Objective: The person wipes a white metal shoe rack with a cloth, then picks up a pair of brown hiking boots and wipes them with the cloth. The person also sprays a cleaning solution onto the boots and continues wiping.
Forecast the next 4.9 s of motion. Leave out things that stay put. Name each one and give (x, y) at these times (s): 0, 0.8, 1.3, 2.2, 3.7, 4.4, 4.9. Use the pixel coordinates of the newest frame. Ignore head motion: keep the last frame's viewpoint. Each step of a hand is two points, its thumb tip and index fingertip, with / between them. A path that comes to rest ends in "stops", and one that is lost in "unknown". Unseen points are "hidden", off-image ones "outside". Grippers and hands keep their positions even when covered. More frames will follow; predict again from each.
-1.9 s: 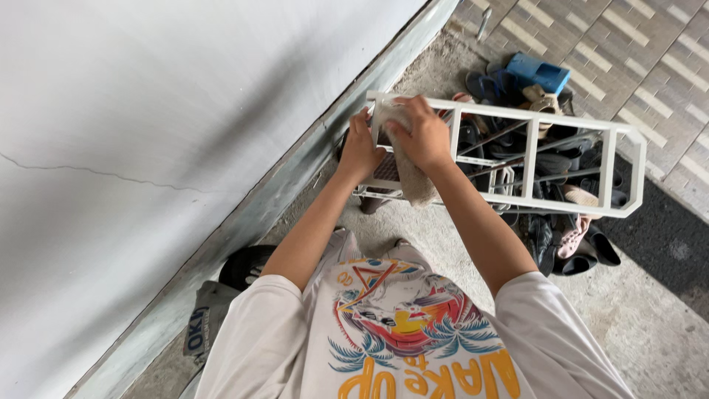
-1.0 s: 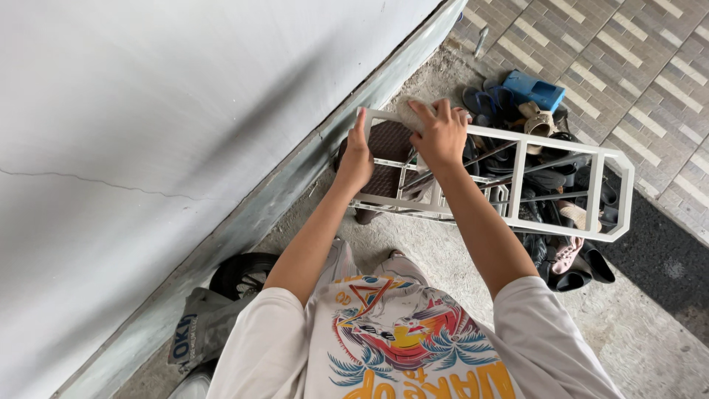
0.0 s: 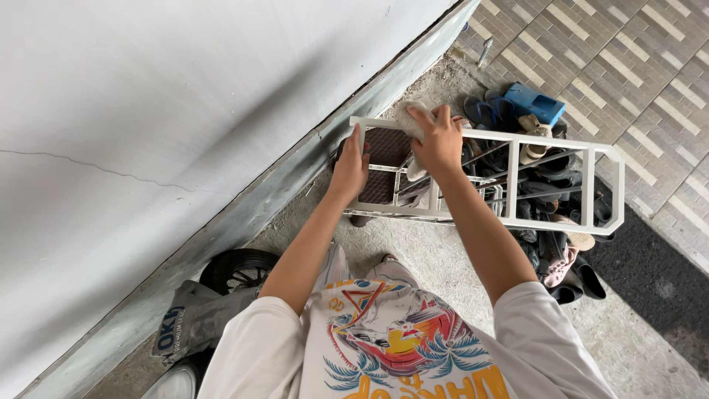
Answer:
white shoe rack: (482, 175) (488, 180) (485, 183) (485, 184) (478, 177) (459, 165) (458, 165)
beige cloth: (417, 133) (442, 145) (427, 198) (437, 170) (439, 215) (414, 201) (457, 207)
left hand: (366, 154)/(355, 121) (369, 148)/(361, 118) (364, 140)/(358, 100) (368, 143)/(358, 106) (415, 199)/(399, 189) (402, 184)/(385, 193) (408, 189)/(381, 203)
right hand: (418, 140)/(411, 109) (430, 155)/(438, 136) (420, 217)/(419, 203) (431, 189)/(427, 176) (429, 223)/(436, 203) (411, 206)/(414, 189) (451, 215)/(454, 196)

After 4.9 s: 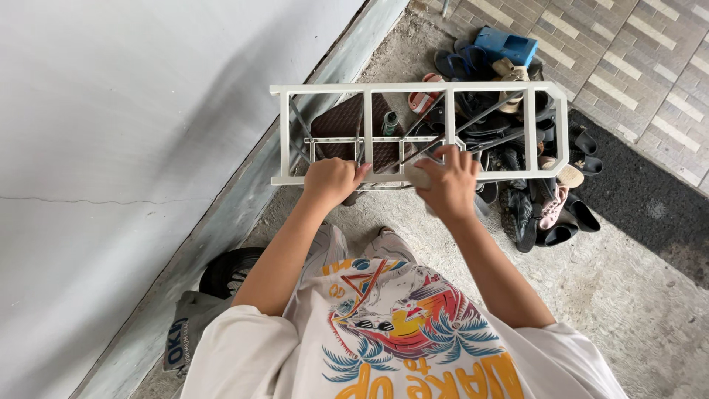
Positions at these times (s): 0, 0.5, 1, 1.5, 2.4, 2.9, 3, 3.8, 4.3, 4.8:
white shoe rack: (419, 134) (417, 138) (404, 137) (397, 133) (391, 135) (386, 133) (388, 132) (384, 133) stops
beige cloth: (423, 177) (387, 178) (421, 183) (433, 193) (424, 163) (421, 179) (427, 187) (466, 219) (433, 204) (447, 193)
left hand: (370, 165)/(347, 183) (370, 160)/(351, 184) (357, 164)/(335, 182) (409, 171)/(399, 159) (404, 179)/(390, 182) (407, 179)/(389, 180) (408, 177)/(389, 179) (402, 174)/(387, 174) (398, 177)/(382, 176) (392, 179)/(377, 178)
right hand: (419, 186)/(419, 166) (384, 183)/(382, 166) (414, 195)/(414, 176) (432, 197)/(430, 170) (417, 113)/(422, 99) (412, 152)/(412, 140) (410, 167)/(411, 157) (463, 173)/(466, 172) (417, 191)/(428, 169) (443, 192)/(447, 172)

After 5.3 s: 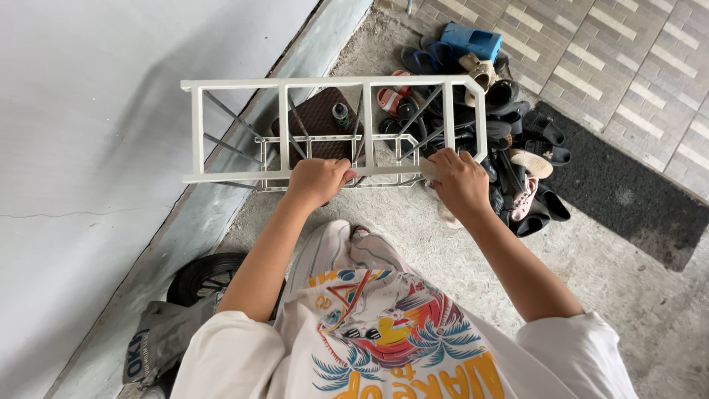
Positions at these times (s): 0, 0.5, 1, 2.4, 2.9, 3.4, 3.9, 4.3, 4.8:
white shoe rack: (336, 129) (341, 127) (338, 124) (322, 134) (320, 139) (319, 133) (324, 136) stops
beige cloth: (438, 183) (385, 177) (434, 164) (410, 160) (411, 136) (412, 166) (463, 180) (456, 196) (466, 166)
left hand: (356, 173)/(339, 176) (361, 167)/(346, 169) (355, 163)/(338, 166) (355, 133)/(340, 92) (352, 133)/(336, 94) (354, 128)/(338, 89) (358, 127)/(341, 91) stops
right hand: (432, 182)/(434, 162) (383, 172)/(381, 161) (431, 176)/(435, 149) (428, 154)/(432, 111) (412, 124)/(430, 92) (415, 161)/(436, 128) (482, 186)/(486, 153) (442, 194)/(446, 171) (465, 175)/(457, 163)

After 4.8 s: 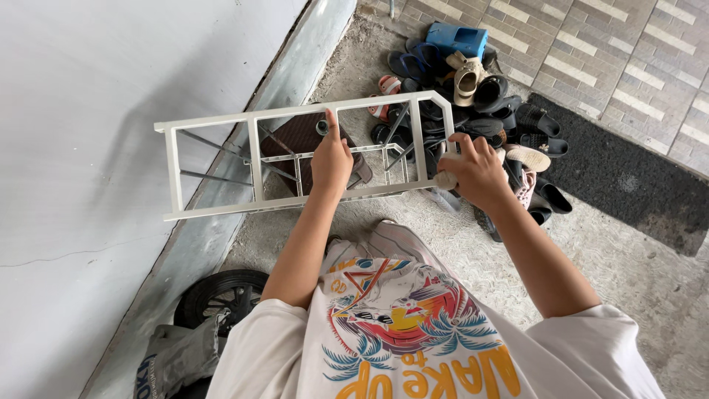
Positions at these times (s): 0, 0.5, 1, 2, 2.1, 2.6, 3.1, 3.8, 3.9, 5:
white shoe rack: (309, 155) (311, 157) (313, 159) (309, 160) (309, 158) (294, 161) (292, 156) (312, 169) stops
beige cloth: (451, 174) (455, 142) (448, 112) (445, 158) (443, 164) (386, 152) (340, 130) (359, 134) (362, 135) (389, 138)
left hand: (344, 142)/(323, 109) (346, 145)/(324, 113) (349, 145)/(325, 115) (341, 141)/(320, 115) (340, 138)/(321, 113) (332, 145)/(318, 121) (326, 144)/(313, 118) (342, 152)/(326, 125) (341, 152)/(322, 122) (344, 146)/(325, 119)
right hand: (451, 182)/(442, 172) (455, 148)/(442, 147) (452, 123)/(434, 118) (432, 133)/(438, 104) (433, 131)/(437, 107) (351, 120)/(350, 106) (337, 134)/(322, 109) (349, 137)/(344, 110) (351, 137)/(345, 111) (386, 129)/(377, 107)

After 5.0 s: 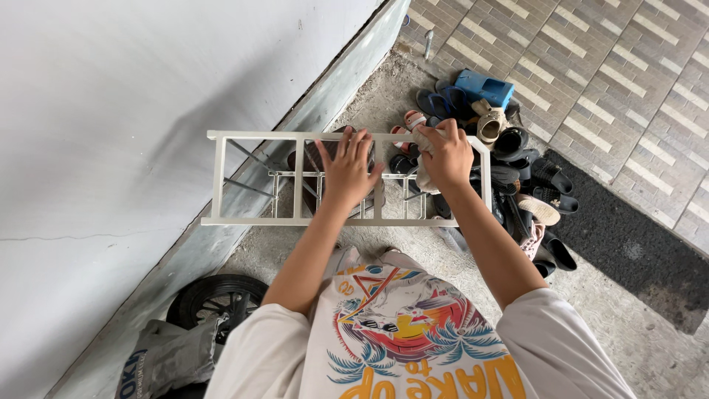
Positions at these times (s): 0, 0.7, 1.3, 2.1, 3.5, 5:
beige cloth: (428, 162) (384, 170) (338, 159) (350, 139) (279, 162) (269, 147)
left hand: (383, 163)/(369, 136) (311, 131)/(307, 125) (305, 126)/(307, 125) (301, 127)/(302, 127) (295, 134)/(292, 122) (280, 136)/(283, 119)
right hand: (425, 154)/(420, 131) (369, 133)/(383, 106) (322, 135)/(320, 113) (348, 137)/(346, 112) (349, 153)/(347, 117) (367, 134)/(355, 124)

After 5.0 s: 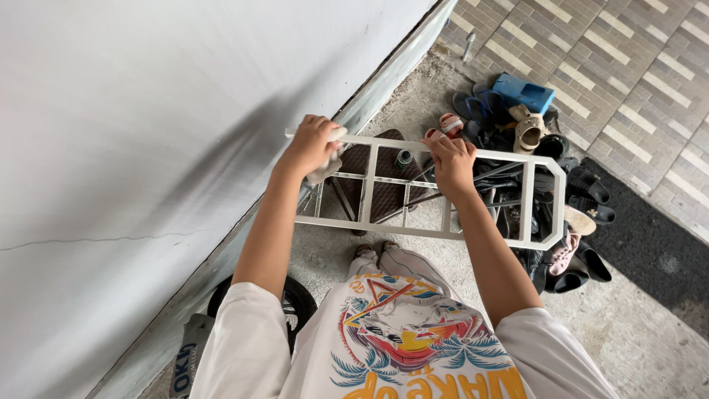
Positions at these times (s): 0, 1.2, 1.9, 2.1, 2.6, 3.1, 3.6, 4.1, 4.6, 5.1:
white shoe rack: (421, 188) (421, 191) (402, 191) (398, 192) (402, 203) (406, 197) (412, 196) (410, 193) (410, 191) (411, 185)
beige cloth: (326, 158) (328, 173) (369, 158) (374, 164) (405, 184) (414, 178) (444, 196) (492, 195) (518, 214) (494, 229)
left hand: (338, 148)/(342, 130) (341, 145)/(325, 136) (395, 124)/(385, 116) (395, 107)/(386, 108) (360, 150)/(360, 152) (357, 139)/(352, 146) (436, 153)/(423, 151) (444, 149)/(433, 149) (441, 146)/(430, 149) (448, 149)/(438, 142)
right hand: (434, 152)/(422, 142) (428, 150)/(419, 143) (418, 153)/(422, 142) (415, 154)/(420, 124) (413, 134)/(418, 112) (418, 141)/(415, 146) (458, 157)/(458, 146) (495, 170)/(497, 150) (544, 185)/(550, 183) (539, 223)/(554, 215)

